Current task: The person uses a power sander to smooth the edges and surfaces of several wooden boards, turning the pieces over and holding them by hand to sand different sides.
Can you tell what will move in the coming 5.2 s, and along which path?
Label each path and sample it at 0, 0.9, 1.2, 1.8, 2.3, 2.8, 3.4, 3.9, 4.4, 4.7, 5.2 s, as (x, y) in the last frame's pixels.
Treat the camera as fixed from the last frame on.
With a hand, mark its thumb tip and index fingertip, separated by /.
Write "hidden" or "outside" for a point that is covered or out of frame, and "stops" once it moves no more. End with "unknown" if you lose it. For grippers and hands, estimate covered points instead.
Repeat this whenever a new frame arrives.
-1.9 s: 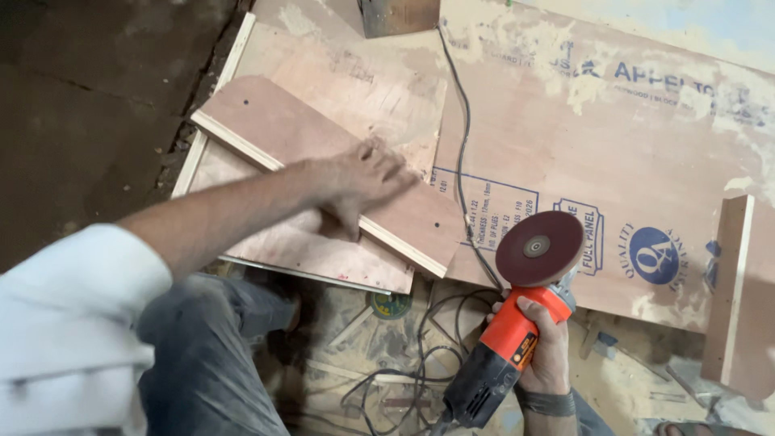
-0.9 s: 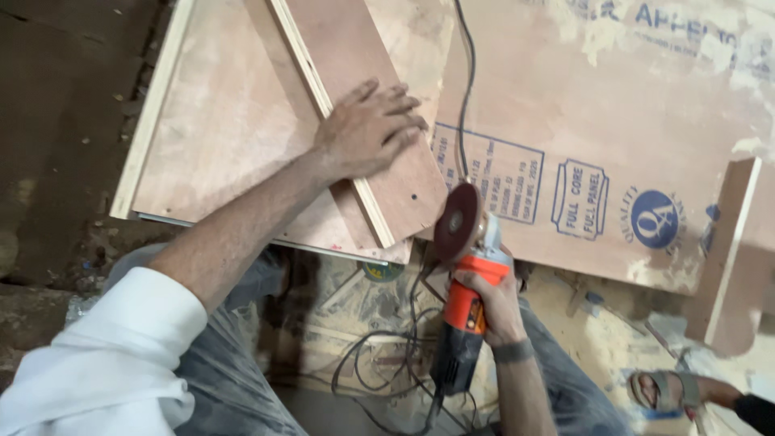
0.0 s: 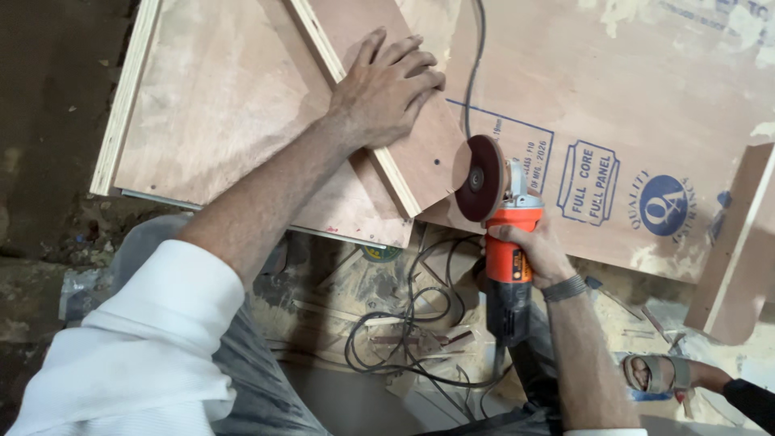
orange and black power sander: (509, 252) (511, 273) (503, 258) (518, 259) (523, 259) (512, 255) (485, 278) (464, 289) (469, 281) (456, 288) (467, 283)
right hand: (494, 231)/(496, 210) (498, 251)/(503, 217) (489, 236)/(492, 207) (506, 238)/(505, 218) (509, 242)/(509, 201) (497, 236)/(495, 215) (482, 258)/(484, 239) (462, 267)/(466, 246) (470, 257)/(474, 237) (457, 263)/(459, 243) (469, 261)/(477, 240)

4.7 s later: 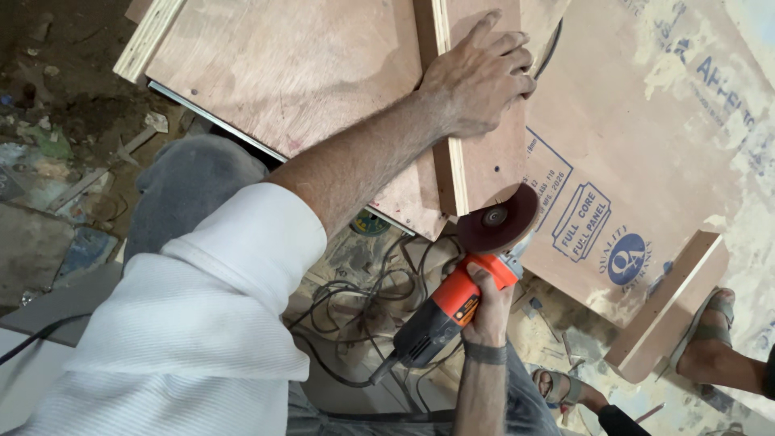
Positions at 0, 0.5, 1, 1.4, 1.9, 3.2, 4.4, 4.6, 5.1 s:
orange and black power sander: (461, 291) (472, 289) (450, 306) (462, 291) (521, 340) (473, 300) (527, 197) (527, 186) (556, 158)
plywood board with rounded corners and edge strip: (481, 75) (480, 74) (482, 69) (479, 63) (498, 75) (426, 21) (448, 25) (448, 11) (443, 8)
left hand: (510, 100)/(519, 87) (495, 94)/(521, 84) (495, 91)/(521, 78) (488, 94)/(528, 75) (456, 106)/(473, 101) (428, 403)/(413, 317) outside outside (414, 98)/outside
right hand: (473, 269)/(477, 250) (483, 270)/(493, 253) (462, 283)/(470, 267) (475, 268)/(476, 256) (498, 295)/(494, 282) (498, 281)/(503, 264) (500, 180)/(560, 128) (501, 176)/(564, 128) (530, 137)/(599, 97)

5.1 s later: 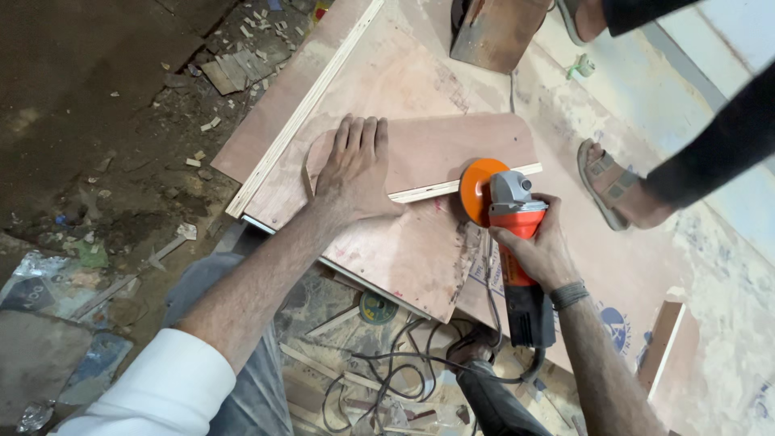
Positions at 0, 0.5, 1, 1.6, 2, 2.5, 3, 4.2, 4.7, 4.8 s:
orange and black power sander: (518, 245) (525, 240) (533, 235) (546, 233) (552, 228) (564, 228) (580, 227) (561, 220) (592, 225) (593, 245)
right hand: (496, 232)/(535, 200) (504, 226)/(544, 198) (511, 221)/(551, 197) (522, 218)/(566, 198) (529, 215)/(574, 194) (542, 213)/(589, 192) (559, 207)/(610, 190) (539, 204)/(583, 187) (577, 209)/(623, 200) (579, 216)/(627, 207)

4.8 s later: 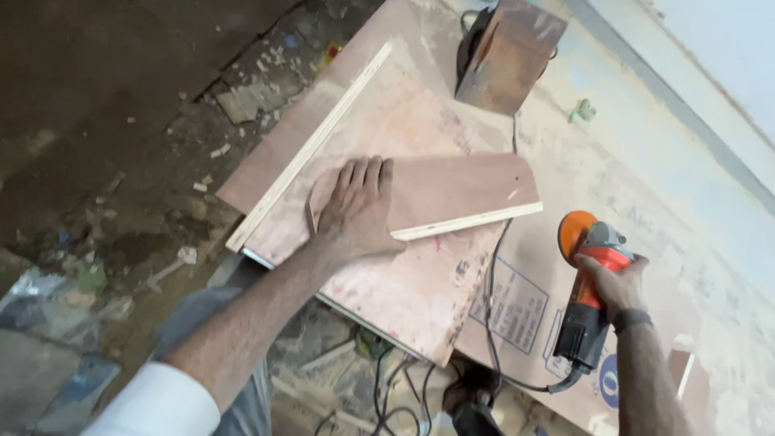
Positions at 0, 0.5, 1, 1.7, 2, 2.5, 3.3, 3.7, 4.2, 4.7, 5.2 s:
orange and black power sander: (593, 279) (581, 252) (578, 246) (546, 264) (543, 269) (530, 270) (530, 271) (534, 268) (535, 294) (544, 281) (568, 272)
plywood board with rounded corners and edge strip: (424, 195) (424, 186) (422, 184) (425, 186) (425, 184) (425, 186) (423, 185) (423, 182) (451, 257) (433, 208) (431, 204)
left hand: (399, 235)/(385, 151) (395, 236)/(382, 153) (398, 238)/(384, 154) (398, 234)/(383, 149) (399, 233)/(384, 150) (400, 233)/(383, 147) (397, 234)/(382, 148) (396, 231)/(380, 148) (425, 294)/(406, 214) (403, 251)/(388, 168) (403, 252)/(388, 164)
right hand: (579, 248)/(627, 241) (560, 235)/(603, 225) (559, 233)/(606, 219) (525, 244)/(566, 222) (520, 252)/(563, 227) (504, 255)/(545, 225) (505, 257)/(548, 230) (509, 253)/(554, 228) (542, 260)/(563, 244) (525, 266)/(566, 245) (545, 257)/(591, 242)

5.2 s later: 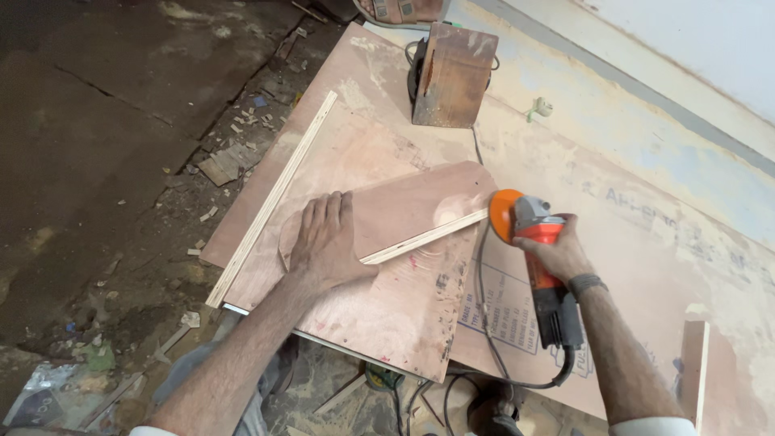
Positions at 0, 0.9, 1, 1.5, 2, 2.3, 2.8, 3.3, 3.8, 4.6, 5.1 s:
orange and black power sander: (541, 254) (542, 245) (548, 244) (545, 247) (535, 254) (508, 248) (533, 237) (563, 252) (539, 258) (497, 266) (509, 254)
left hand: (375, 268)/(343, 192) (374, 264)/(344, 190) (374, 267)/(343, 193) (375, 261)/(343, 189) (373, 264)/(343, 192) (373, 264)/(342, 189) (371, 262)/(341, 189) (374, 259)/(342, 187) (373, 262)/(343, 189) (379, 232)/(340, 185) (357, 215)/(344, 187)
right hand: (516, 245)/(556, 221) (519, 235)/(559, 217) (521, 234)/(564, 216) (522, 239)/(562, 217) (510, 240)/(550, 218) (483, 239)/(517, 210) (509, 229)/(550, 206) (536, 237)/(580, 216) (518, 248)/(553, 224) (472, 257)/(501, 219) (484, 247)/(517, 218)

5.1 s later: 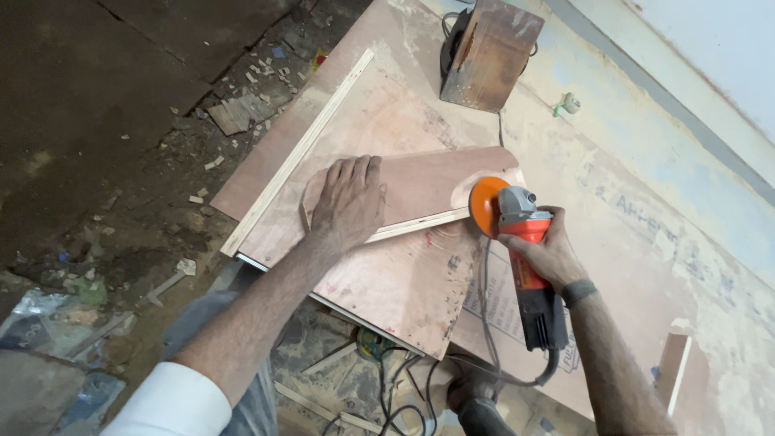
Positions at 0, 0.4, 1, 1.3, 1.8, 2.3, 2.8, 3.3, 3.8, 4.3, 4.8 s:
orange and black power sander: (527, 252) (505, 265) (513, 273) (521, 257) (509, 263) (515, 267) (587, 320) (564, 407) (572, 423) (574, 406) (502, 274)
plywood board with rounded corners and edge strip: (413, 195) (413, 197) (411, 194) (412, 194) (413, 194) (415, 193) (414, 197) (426, 267) (416, 272) (410, 237) (411, 241)
left hand: (384, 190)/(374, 159) (375, 193)/(373, 163) (376, 193)/(370, 157) (381, 193)/(373, 159) (381, 195)/(373, 160) (385, 193)/(373, 155) (390, 238)/(376, 160) (405, 289)/(391, 239) (380, 214)/(465, 251) (394, 279)/(382, 183) (361, 292)/(343, 201)
right hand: (504, 241)/(540, 217) (477, 256)/(512, 219) (486, 262)/(523, 228) (498, 244)/(536, 219) (484, 249)/(524, 219) (493, 257)/(530, 227) (575, 295)/(618, 291) (573, 382)/(605, 387) (572, 397)/(606, 404) (578, 374)/(623, 381) (480, 259)/(518, 227)

